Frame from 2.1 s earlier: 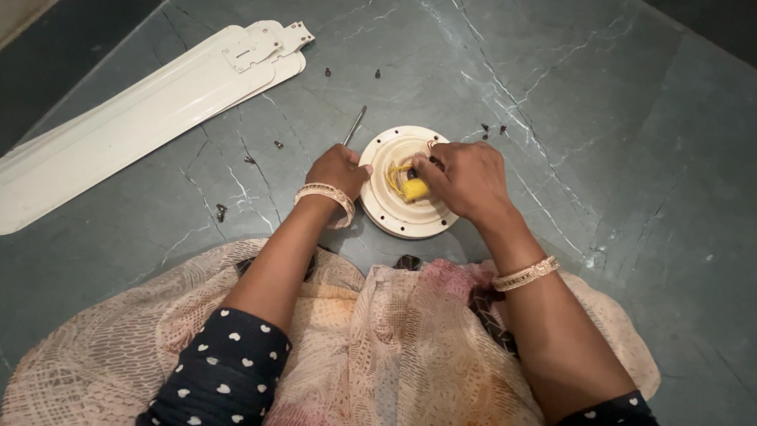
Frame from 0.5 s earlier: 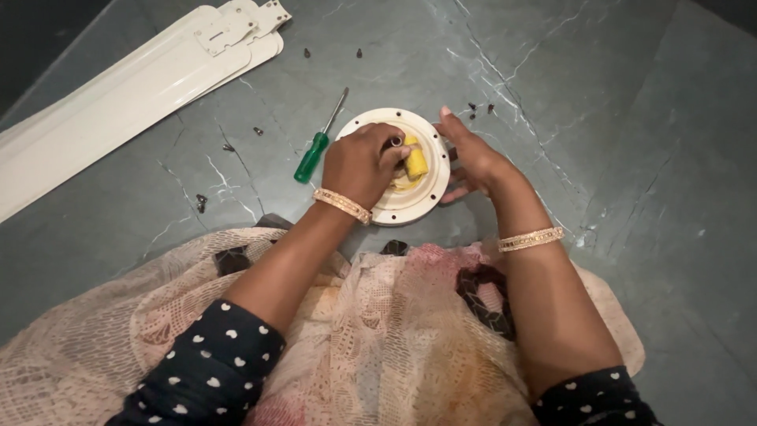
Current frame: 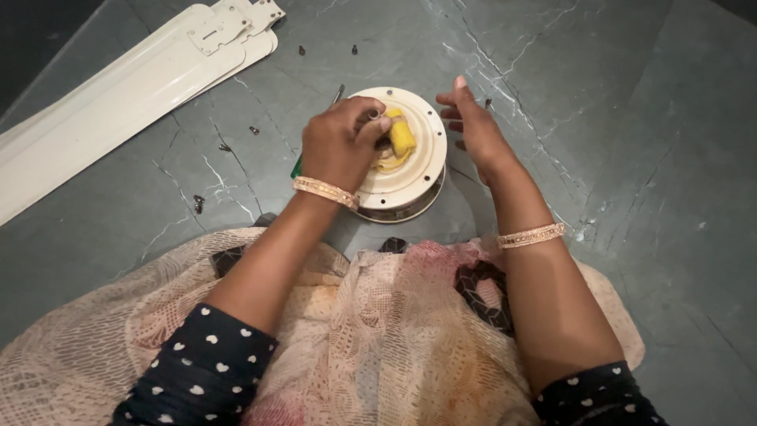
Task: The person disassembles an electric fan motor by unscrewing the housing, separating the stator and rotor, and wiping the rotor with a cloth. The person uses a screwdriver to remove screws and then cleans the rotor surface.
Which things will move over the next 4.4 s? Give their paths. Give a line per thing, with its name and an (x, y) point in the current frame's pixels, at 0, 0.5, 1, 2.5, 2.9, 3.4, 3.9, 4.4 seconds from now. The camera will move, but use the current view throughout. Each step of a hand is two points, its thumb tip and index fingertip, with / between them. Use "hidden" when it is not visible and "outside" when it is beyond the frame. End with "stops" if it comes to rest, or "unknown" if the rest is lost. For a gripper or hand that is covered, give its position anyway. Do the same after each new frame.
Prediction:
cream motor cover with copper-wound stator: (387, 148) (399, 142) (396, 149) (492, 105) (530, 141) (522, 144) (522, 139) (515, 139)
left hand: (386, 119)/(379, 108) (364, 88)/(362, 79) (350, 87)/(355, 94) (427, 102)/(438, 95) (479, 140)/(488, 138) (474, 157)/(482, 142) (470, 161)/(481, 132) (463, 151)/(472, 123)
right hand: (462, 83)/(437, 100) (476, 72)/(413, 82) (482, 93)/(438, 97) (577, 60)/(539, 84) (609, 102)/(584, 124) (607, 102)/(580, 119) (604, 101)/(583, 114) (612, 128)/(585, 128)

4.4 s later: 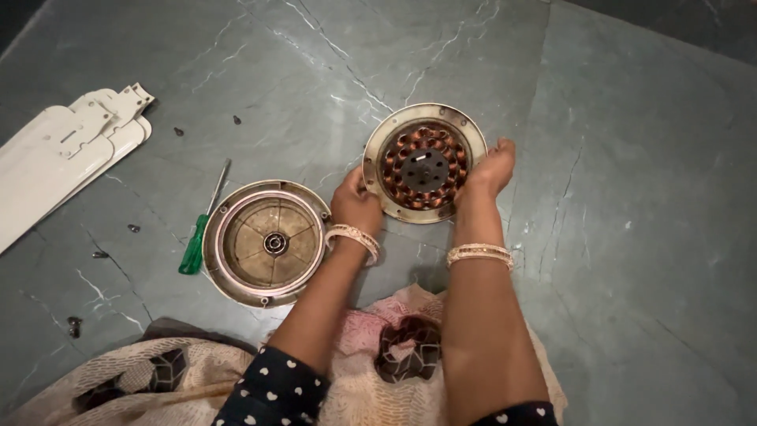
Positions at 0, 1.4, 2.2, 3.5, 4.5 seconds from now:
cream motor cover with copper-wound stator: (425, 163) (417, 151) (405, 144) (418, 154) (416, 161)
left hand: (367, 193)/(370, 163) (306, 174)/(294, 134) (280, 225)/(290, 197) (230, 246)/(235, 211) (396, 206)/(434, 125)
right hand: (507, 137)/(485, 140) (470, 93)/(476, 91) (474, 158)/(483, 116) (466, 177)/(457, 141) (475, 169)/(475, 146)

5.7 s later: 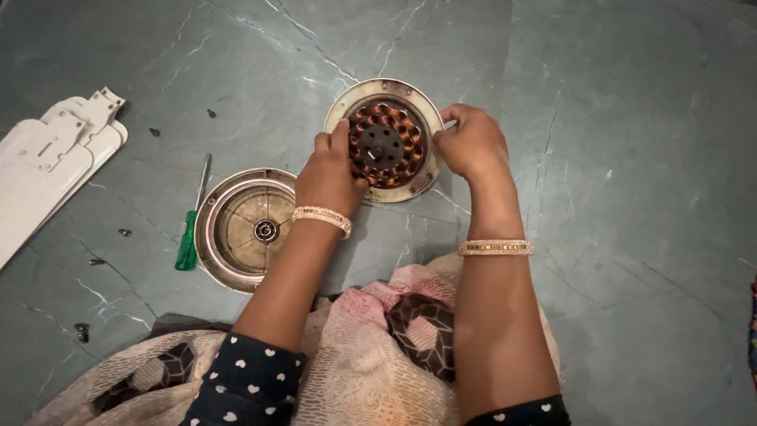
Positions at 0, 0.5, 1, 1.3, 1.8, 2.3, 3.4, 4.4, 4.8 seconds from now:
left hand: (361, 185)/(342, 119) (341, 174)/(337, 143) (344, 174)/(344, 143) (363, 178)/(343, 142) (383, 184)/(342, 137) (385, 174)/(339, 140) (203, 238)/(175, 202) (215, 227)/(194, 234) (213, 228)/(196, 232)
right hand: (441, 136)/(437, 124) (439, 132)/(437, 125) (444, 132)/(443, 126) (444, 132)/(443, 126) (443, 129)/(441, 122) (441, 129)/(441, 123) (267, 174)/(245, 132) (288, 199)/(298, 179) (290, 198)/(301, 184)

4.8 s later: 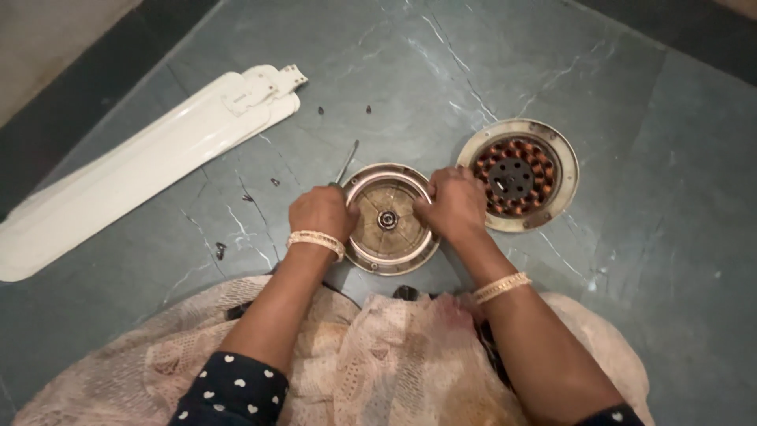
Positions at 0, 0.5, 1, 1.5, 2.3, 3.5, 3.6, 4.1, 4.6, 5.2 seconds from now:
metal rotor ring: (388, 217) (390, 196) (383, 182) (391, 206) (383, 217) (397, 264) stops
tan cloth rag: hidden hidden hidden hidden hidden outside outside outside outside (144, 283)
left hand: (355, 207)/(338, 206) (353, 187)/(336, 193) (346, 165)/(329, 163) (351, 200)/(349, 190) (344, 212)/(343, 201) (78, 240)/(87, 232) outside outside outside outside
right hand: (419, 203)/(433, 194) (420, 173)/(428, 163) (437, 152)/(422, 180) (419, 194)/(417, 187) (419, 208)/(418, 190) (284, 193)/(276, 188) (159, 251)/(154, 245) outside outside (92, 345)/(96, 306)

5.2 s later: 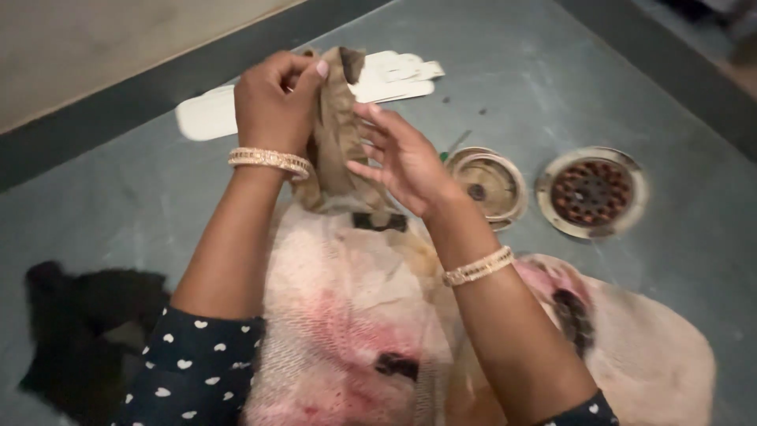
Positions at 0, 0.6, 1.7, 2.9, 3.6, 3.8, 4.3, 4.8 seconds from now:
metal rotor ring: (487, 187) (487, 187) (561, 149) (608, 109) (604, 106) (596, 106) (608, 114) (626, 106)
tan cloth rag: (337, 136) (264, 163) stops
black cloth rag: (92, 337) (175, 299) (541, 93) (555, 102) (567, 88) (553, 96) (573, 105) (554, 110)
left hand: (323, 67)/(318, 73) (146, 248)/(102, 244) (531, 74)/(524, 47) (627, 101)/(631, 83) (589, 68)/(585, 61) (622, 98)/(633, 86) (589, 81)/(588, 78) (560, 84)/(565, 101)
right hand: (378, 111)/(356, 107) (211, 123)/(212, 126) (525, 167)/(533, 163) (644, 124)/(604, 114) (691, 110)/(623, 128) (663, 112)/(604, 131) (702, 104)/(626, 136) (715, 114)/(670, 133)

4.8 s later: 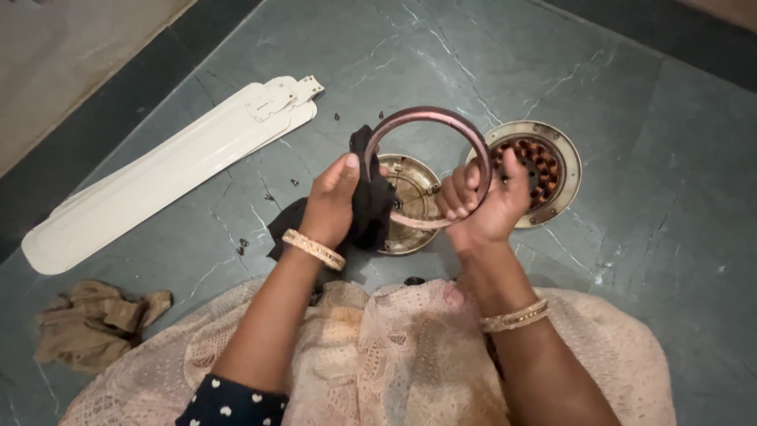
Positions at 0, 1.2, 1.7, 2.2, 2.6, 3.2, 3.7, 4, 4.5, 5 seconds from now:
metal rotor ring: (427, 168) (409, 194) (427, 174) (453, 151) (402, 179) (410, 165) (395, 167) (407, 172) (389, 187) (403, 169)
black cloth rag: (349, 207) (354, 206) (347, 209) (335, 224) (340, 206) (325, 209) (326, 229) (322, 229) (327, 221) (328, 232)
left hand: (353, 159)/(374, 165) (370, 154)/(369, 173) (360, 156)/(370, 172) (401, 193)/(381, 215) (341, 147)/(345, 163) (382, 167)/(375, 153) (418, 203)/(414, 194) (384, 193)/(387, 184) (357, 182)/(365, 165) (427, 202)/(431, 190)
right hand: (515, 150)/(480, 187) (428, 164)/(435, 168) (486, 148)/(472, 175) (533, 149)/(499, 172) (490, 153)/(451, 175) (465, 150)/(452, 164) (450, 152)/(439, 171) (474, 146)/(443, 169) (434, 147)/(418, 178) (455, 147)/(443, 175)

